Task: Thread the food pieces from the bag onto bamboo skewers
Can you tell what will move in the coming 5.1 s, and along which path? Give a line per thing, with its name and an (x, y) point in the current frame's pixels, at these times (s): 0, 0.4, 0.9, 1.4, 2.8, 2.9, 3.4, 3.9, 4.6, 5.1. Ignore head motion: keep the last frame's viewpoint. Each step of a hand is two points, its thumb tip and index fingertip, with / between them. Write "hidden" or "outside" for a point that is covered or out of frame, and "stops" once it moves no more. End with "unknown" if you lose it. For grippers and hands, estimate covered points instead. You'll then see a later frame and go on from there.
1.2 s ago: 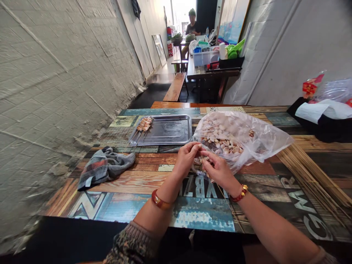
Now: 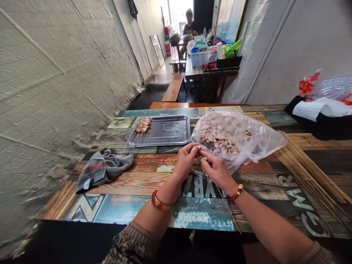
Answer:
bamboo skewer loaded with food pieces: (204, 168) (204, 166) (203, 167) (204, 168) (189, 157) (190, 158) (191, 158) (196, 150) (189, 148) (183, 146)
left hand: (200, 147)/(202, 147) (198, 145)/(200, 147) (199, 146)/(201, 151) (200, 146)/(203, 151) (180, 137)/(184, 140) (182, 138)/(185, 141) (185, 138)/(187, 142) (196, 143)/(197, 143) (191, 143)/(193, 145) (179, 138)/(184, 140)
right hand: (202, 160)/(197, 152) (201, 160)/(198, 155) (202, 158)/(200, 158) (202, 157)/(203, 154) (195, 167)/(195, 175) (195, 167)/(194, 174) (196, 167)/(195, 176) (198, 159)/(197, 166) (196, 163)/(197, 172) (193, 166)/(191, 168)

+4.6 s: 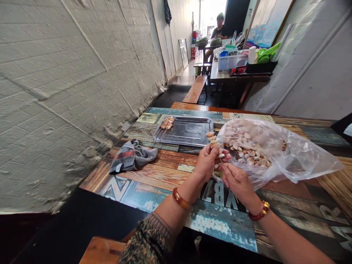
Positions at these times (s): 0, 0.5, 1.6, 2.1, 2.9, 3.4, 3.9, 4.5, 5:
bamboo skewer loaded with food pieces: (217, 150) (209, 147) (175, 127) (169, 129) (172, 126) stops
thin bamboo skewer: hidden hidden hidden hidden hidden hidden hidden (331, 174) outside
thin bamboo skewer: hidden hidden hidden hidden hidden hidden hidden (323, 175) outside
left hand: (221, 145)/(221, 148) (208, 139)/(212, 141) unknown
right hand: (223, 167)/(221, 176) (218, 169)/(214, 171) (173, 141)/(174, 147) (164, 140)/(166, 146) (239, 164)/(231, 164) (324, 178)/(321, 170) (325, 179)/(322, 179) (338, 175)/(329, 172) outside

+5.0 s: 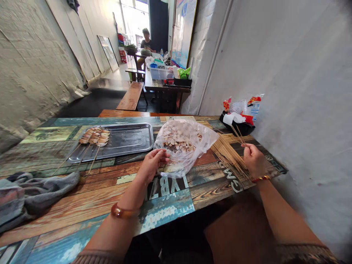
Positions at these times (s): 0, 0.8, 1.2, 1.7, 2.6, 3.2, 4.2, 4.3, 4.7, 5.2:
thin bamboo skewer: (241, 137) (188, 154) (187, 157) (192, 163) (183, 140) (191, 137) (192, 144) (192, 144) (190, 143) (190, 147)
thin bamboo skewer: (238, 136) (190, 156) (189, 159) (193, 166) (195, 183) stops
left hand: (166, 151)/(166, 151) (146, 150)/(146, 148) (156, 150)/(155, 143) (178, 174)/(180, 153) (184, 175)/(185, 170) (175, 140)/(178, 138) (178, 150)/(178, 150) (178, 150)/(178, 151) (176, 151)/(176, 153) (179, 146)/(179, 146)
right hand: (247, 148)/(241, 145) (198, 160)/(194, 156) (195, 162)/(190, 158) (199, 164)/(193, 161) (185, 144)/(179, 139) (192, 139)/(186, 135) (191, 142)/(186, 141) (191, 142)/(186, 141) (190, 143)/(184, 143) (188, 148)/(183, 148)

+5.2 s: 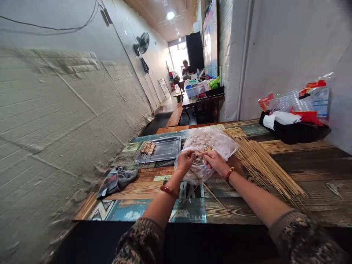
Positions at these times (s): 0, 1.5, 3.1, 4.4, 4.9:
thin bamboo skewer: (206, 155) (206, 159) hidden (202, 169) (195, 169)
small pale food piece: (195, 154) (189, 156) (188, 155) (188, 180) (184, 175)
left hand: (196, 154)/(197, 154) (192, 158)/(190, 157) (188, 153)/(189, 155) (187, 180)/(189, 181) (185, 175)/(186, 176)
right hand: (203, 156)/(200, 157) (208, 163)/(202, 157) unknown

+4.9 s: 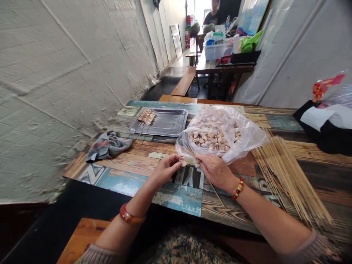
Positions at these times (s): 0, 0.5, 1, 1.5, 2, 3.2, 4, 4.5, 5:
thin bamboo skewer: (197, 158) (202, 154) (191, 144) (199, 161) (202, 166) (216, 157) (194, 160) (199, 149) (201, 153)
thin bamboo skewer: (213, 188) (213, 188) (213, 185) (213, 182) (217, 195) hidden hidden hidden hidden
small pale food piece: (183, 163) (182, 162) (175, 155) (174, 158) (150, 158) (163, 162) (173, 149) (184, 142) (192, 141)
left hand: (185, 163)/(184, 164) (184, 160)/(184, 160) (175, 155)/(176, 154) (172, 159)/(173, 157) (149, 161)/(149, 157) (162, 163)/(163, 160) (173, 150)/(174, 149) (183, 143)/(185, 142) (192, 141)/(193, 141)
right hand: (202, 164)/(195, 160) (205, 159)/(200, 153) (194, 146)/(190, 146) (202, 163)/(201, 163) (204, 169)/(202, 170) (218, 173)/(221, 174) (195, 167)/(186, 159) (199, 151)/(194, 140) (199, 153)/(193, 147)

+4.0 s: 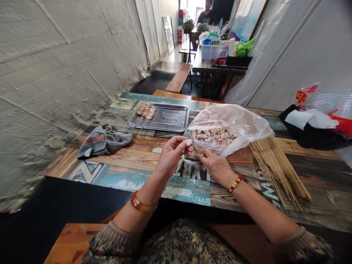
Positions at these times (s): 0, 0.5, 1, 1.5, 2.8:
thin bamboo skewer: (201, 154) (213, 142) (211, 147) (211, 149) (214, 157)
small pale food piece: (189, 142) (196, 136) (202, 136) stops
left hand: (190, 142)/(188, 142) (197, 136)/(196, 136) (203, 135)/(202, 136) (204, 137)/(201, 137) (204, 140)/(202, 140)
right hand: (202, 161)/(193, 154) (214, 144)/(206, 134) (208, 147)/(202, 141) (208, 147)/(202, 141) (207, 147)/(202, 144)

